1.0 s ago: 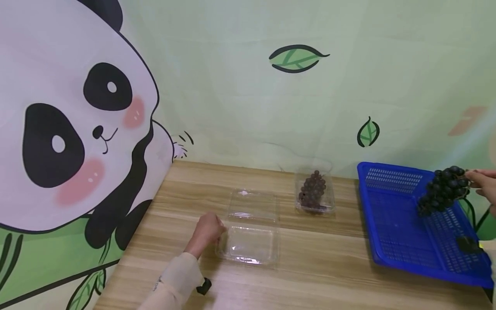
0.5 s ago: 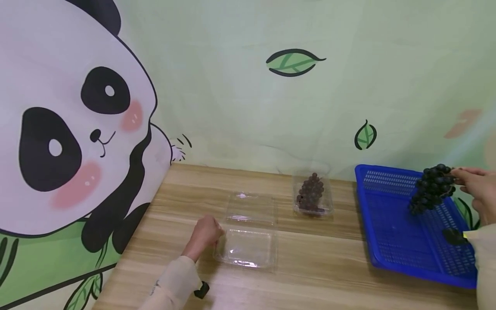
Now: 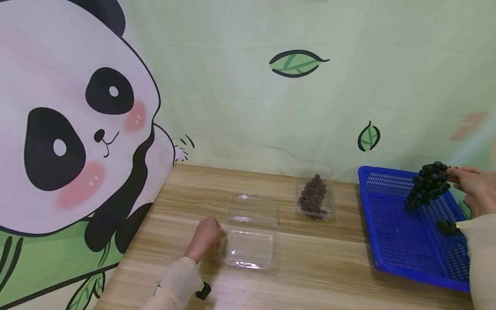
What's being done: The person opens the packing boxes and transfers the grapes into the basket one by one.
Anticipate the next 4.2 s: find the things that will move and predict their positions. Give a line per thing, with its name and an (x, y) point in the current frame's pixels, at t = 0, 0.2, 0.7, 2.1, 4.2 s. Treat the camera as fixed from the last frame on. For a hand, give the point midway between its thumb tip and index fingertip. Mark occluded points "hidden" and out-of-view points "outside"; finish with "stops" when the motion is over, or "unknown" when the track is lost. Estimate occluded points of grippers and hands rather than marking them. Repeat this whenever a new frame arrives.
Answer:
bunch of black grapes: (429, 184) (427, 183) (424, 181) (424, 198) (426, 221)
right hand: (433, 165) (431, 164) (427, 165) (422, 183) (431, 211)

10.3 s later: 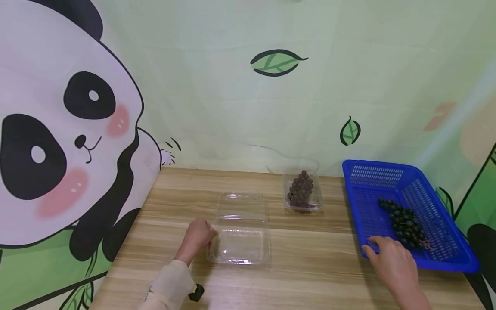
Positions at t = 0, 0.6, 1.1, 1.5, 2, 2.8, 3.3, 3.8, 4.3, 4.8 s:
empty open clear clamshell box: (241, 229) (240, 229) (239, 229) (235, 225) (222, 215) (201, 203) (198, 199) stops
left hand: (214, 229) (214, 229) (212, 228) (206, 223) (195, 215) (176, 201) (172, 197) (170, 197) stops

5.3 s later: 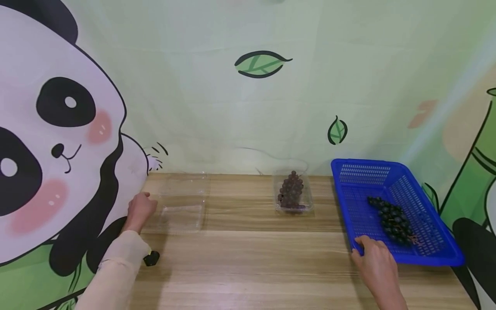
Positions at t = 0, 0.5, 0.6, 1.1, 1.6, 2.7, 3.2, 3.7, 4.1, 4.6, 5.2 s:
left hand: (155, 195) (162, 187) (164, 186) (184, 181) (202, 185) (240, 192) (250, 195) (256, 199) (260, 201) (266, 201) (270, 199)

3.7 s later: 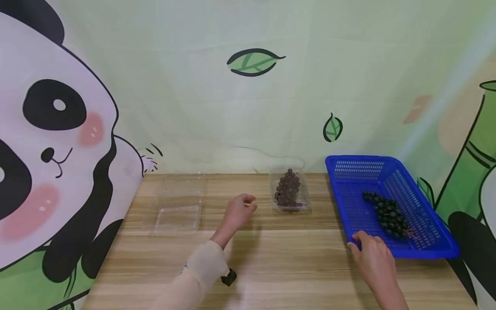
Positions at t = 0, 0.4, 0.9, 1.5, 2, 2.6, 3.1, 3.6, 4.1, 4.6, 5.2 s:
clear box of red grapes: (288, 190) (288, 190) (288, 190) (288, 190) (289, 190) (288, 191) (286, 195) (284, 200) (282, 203) (281, 207) (281, 217)
left hand: (253, 198) (257, 200) (263, 200) (266, 198) (268, 199) (270, 203) (268, 207) (266, 212) (264, 215) (262, 222) (259, 231)

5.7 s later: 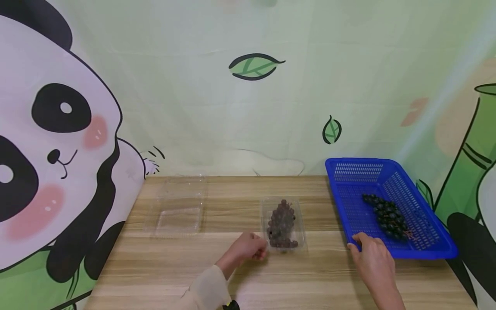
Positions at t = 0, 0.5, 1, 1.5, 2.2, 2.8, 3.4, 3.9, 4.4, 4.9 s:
clear box of red grapes: (283, 226) (284, 233) (285, 239) (286, 245) (287, 250) stops
left hand: (260, 240) (261, 248) (261, 255) (261, 261) (262, 267) stops
right hand: (339, 235) (340, 235) (340, 235) (340, 235) (340, 234) (340, 235) (319, 246) (308, 255) (304, 257) (303, 262)

